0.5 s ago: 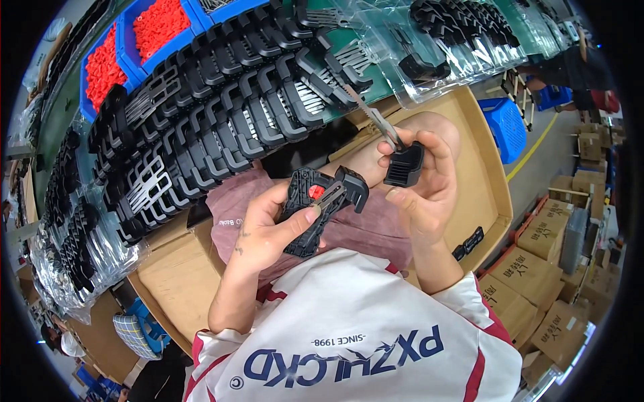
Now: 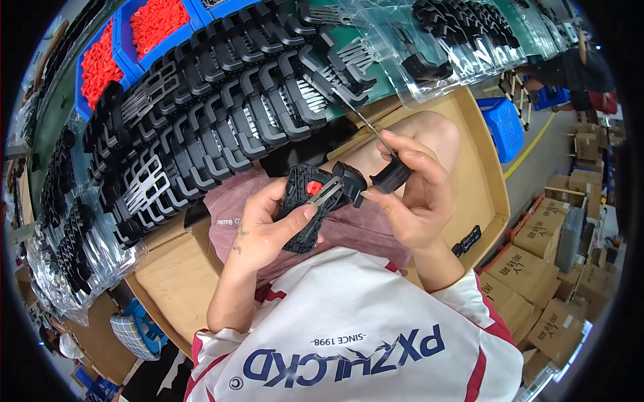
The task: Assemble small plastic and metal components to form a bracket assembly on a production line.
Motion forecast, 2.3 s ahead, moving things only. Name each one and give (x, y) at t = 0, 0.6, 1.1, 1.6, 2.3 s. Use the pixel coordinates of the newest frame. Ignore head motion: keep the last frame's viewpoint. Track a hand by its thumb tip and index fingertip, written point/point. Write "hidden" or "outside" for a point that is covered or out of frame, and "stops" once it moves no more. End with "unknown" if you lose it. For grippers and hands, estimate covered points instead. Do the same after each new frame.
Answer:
black bracket base with red gear and slotted arm: (312, 204) (327, 217) (323, 200) (322, 201) (323, 193)
black corner claw with slotted metal strip: (387, 164) (324, 168) (317, 159) (316, 157) (310, 150)
left hand: (315, 210)/(316, 192) (319, 231)/(328, 205) (318, 214)/(328, 190) (316, 223)/(329, 192) (327, 218)/(326, 178)
right hand: (368, 194)/(399, 151) (358, 143)/(328, 121) (333, 144)/(313, 129) (329, 143)/(309, 128) (323, 136)/(304, 121)

